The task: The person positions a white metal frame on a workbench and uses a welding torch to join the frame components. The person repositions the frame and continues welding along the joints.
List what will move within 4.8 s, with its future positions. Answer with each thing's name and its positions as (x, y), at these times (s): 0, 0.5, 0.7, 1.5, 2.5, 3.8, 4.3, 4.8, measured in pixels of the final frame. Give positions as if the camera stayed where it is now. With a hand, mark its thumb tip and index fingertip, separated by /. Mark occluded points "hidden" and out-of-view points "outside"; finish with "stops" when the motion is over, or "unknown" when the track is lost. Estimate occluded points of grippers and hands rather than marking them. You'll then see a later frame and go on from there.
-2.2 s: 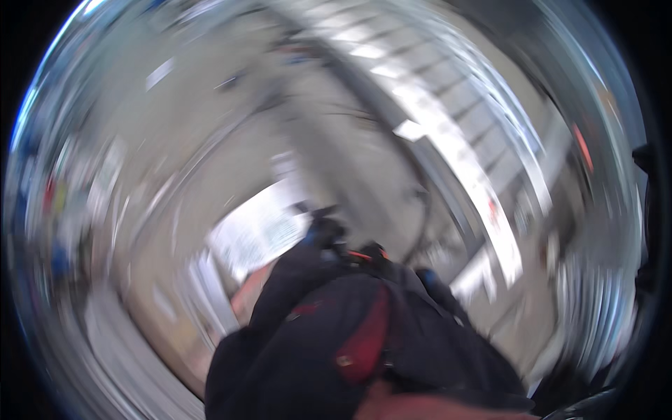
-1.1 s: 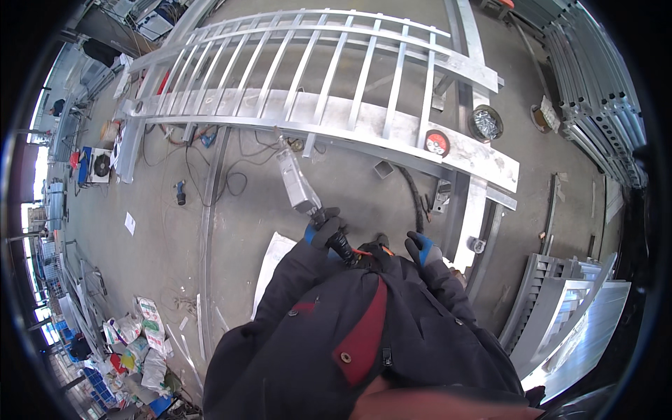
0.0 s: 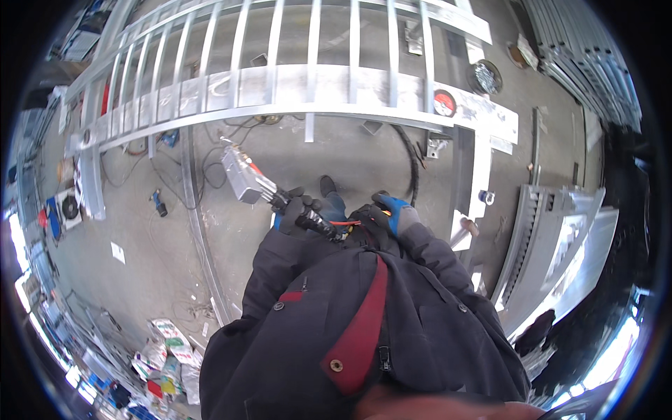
silver welding torch with cable: (246, 176) (290, 127) (413, 107) (538, 114) (498, 102) hidden hidden hidden
left hand: (297, 201)/(298, 189) (336, 173)/(335, 163) (416, 178)/(414, 162) (380, 143)/(375, 136) (380, 129)/(368, 132) (314, 97)/(298, 102) stops
right hand: (375, 212)/(377, 198) (375, 213)/(375, 194) (397, 205)/(400, 186) (527, 135)/(517, 136) (496, 108)/(492, 114) (421, 68)/(435, 71) (424, 81)/(426, 92) (422, 84)/(428, 94)

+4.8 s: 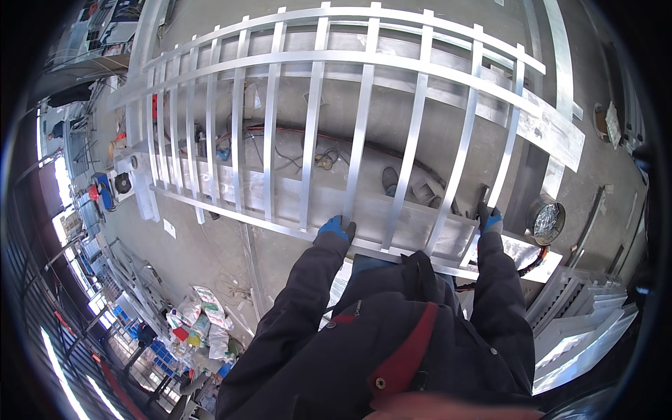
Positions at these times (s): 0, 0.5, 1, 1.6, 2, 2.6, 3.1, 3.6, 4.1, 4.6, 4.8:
white metal railing frame: (294, 126) (294, 130) (287, 129) (278, 128) (276, 127) (288, 154) (275, 168) (246, 152) (252, 148) (267, 140) (265, 143)
left hand: (354, 225)/(340, 218) (354, 226)/(341, 216) (354, 227)/(342, 217) (356, 227)/(344, 217) (356, 229)/(345, 216) (341, 263)/(332, 250) (304, 271)/(300, 260) (256, 236)/(253, 229) (239, 209)/(231, 200) (248, 193)/(241, 186) (251, 193)/(242, 187)
right hand: (478, 203)/(482, 209) (480, 202)/(483, 206) (481, 202)/(486, 207) (487, 199)/(491, 206) (485, 198)/(488, 204) (490, 201)/(506, 195) (394, 252)/(403, 239) (362, 237)/(380, 231) (362, 197)/(385, 190) (360, 183)/(384, 181) (360, 184)/(381, 183)

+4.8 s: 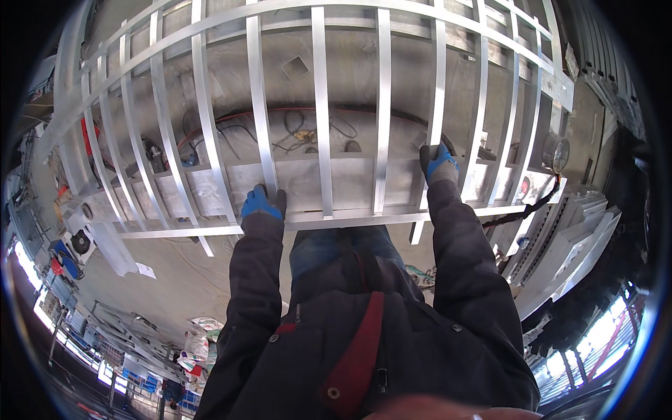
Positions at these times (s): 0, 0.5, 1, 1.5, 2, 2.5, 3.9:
white metal railing frame: (315, 115) (309, 113) (302, 115) (277, 117) (195, 199) (242, 137) (243, 401)
left hand: (283, 193)/(262, 189) (283, 195)/(266, 188) (283, 236)/(267, 210) (263, 274)/(247, 243) (233, 315)/(203, 285) (229, 326)/(188, 284) (250, 340)/(199, 328)
right hand: (423, 148)/(436, 144) (422, 146)/(438, 145) (432, 149)/(445, 146) (452, 150)/(454, 150) (538, 294)/(553, 264) (485, 213)/(469, 196) (615, 292)/(615, 323)

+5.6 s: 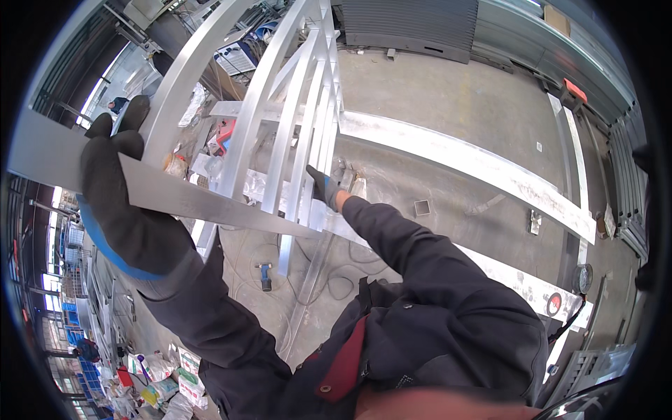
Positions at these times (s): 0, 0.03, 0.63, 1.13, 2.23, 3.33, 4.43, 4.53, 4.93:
white metal railing frame: (268, 121) (269, 121) (361, 127) (415, 135) (406, 203) (415, 205) (449, 206) (454, 211) (454, 211)
left hand: (102, 171)/(98, 125) (107, 174)/(97, 123) (101, 190)/(101, 147) (295, 160)/(305, 151) (352, 236)/(359, 236) (366, 262)/(368, 245) (460, 313)/(457, 306) (480, 321)/(479, 314) (512, 316)/(509, 309)
right hand: (309, 167)/(309, 175) (308, 167)/(305, 176) (439, 174)/(438, 179) (506, 240)/(506, 243) (508, 258)/(512, 263) (486, 311)/(478, 315) (504, 337)/(495, 342) (517, 332)/(508, 335) (555, 338)/(551, 339)

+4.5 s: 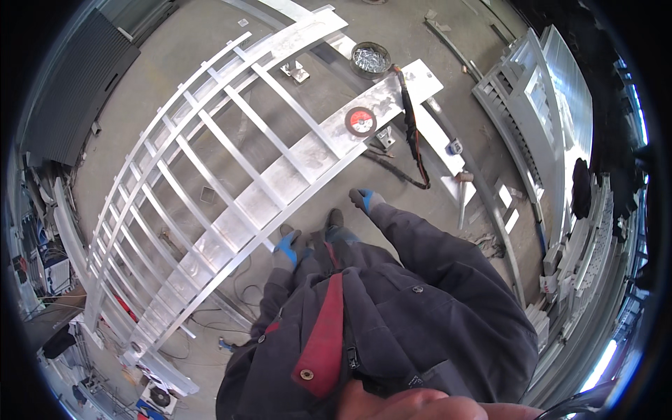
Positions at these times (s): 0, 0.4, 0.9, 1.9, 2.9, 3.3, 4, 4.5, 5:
silver welding torch with cable: hidden hidden hidden (402, 53) (226, 289) (177, 335) (137, 344) (109, 341) (132, 334)
left hand: (297, 240)/(293, 232) (317, 199)/(311, 194) (332, 204)/(312, 197) (343, 192)/(319, 189) (339, 289)/(338, 268) (249, 339)/(254, 324) (181, 358)/(183, 343) (189, 354)/(190, 346) (175, 329)/(180, 326)
right hand: (350, 192)/(352, 198) (406, 138)/(403, 144) (396, 63)/(396, 67) (405, 52)/(406, 57) (284, 309)/(269, 294) (191, 346)/(195, 335) (138, 356)/(150, 351) (111, 345)/(119, 340) (133, 338)/(140, 334)

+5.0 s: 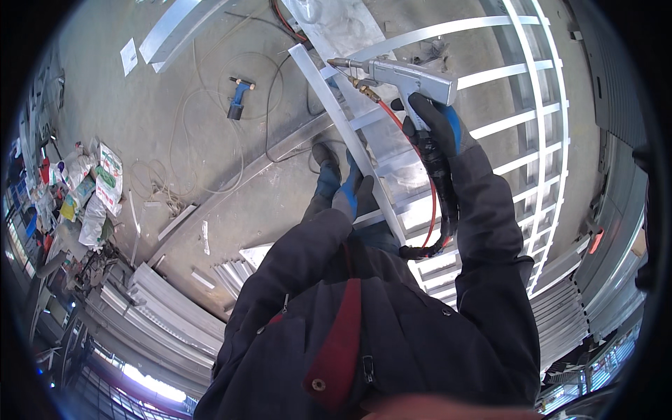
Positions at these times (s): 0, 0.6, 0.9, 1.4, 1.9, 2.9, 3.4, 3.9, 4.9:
silver welding torch with cable: (413, 82) (445, 156) (426, 154) (427, 153) (430, 149) (427, 150) (428, 153) (432, 157) (445, 202)
left hand: (371, 183)/(365, 172) (370, 175)/(370, 168) (371, 175)/(372, 171) (372, 173)/(373, 169) (371, 174)/(373, 171) (370, 175)/(372, 171) (370, 174)/(370, 172) (371, 173)/(367, 163) (380, 205)/(372, 191)
right hand: (411, 98)/(400, 107) (447, 174)/(432, 172) (429, 171)/(419, 169) (427, 166)/(419, 159) (430, 165)/(419, 166) (427, 168)/(419, 164) (430, 167)/(422, 170) (429, 174)/(421, 173) (443, 218)/(434, 212)

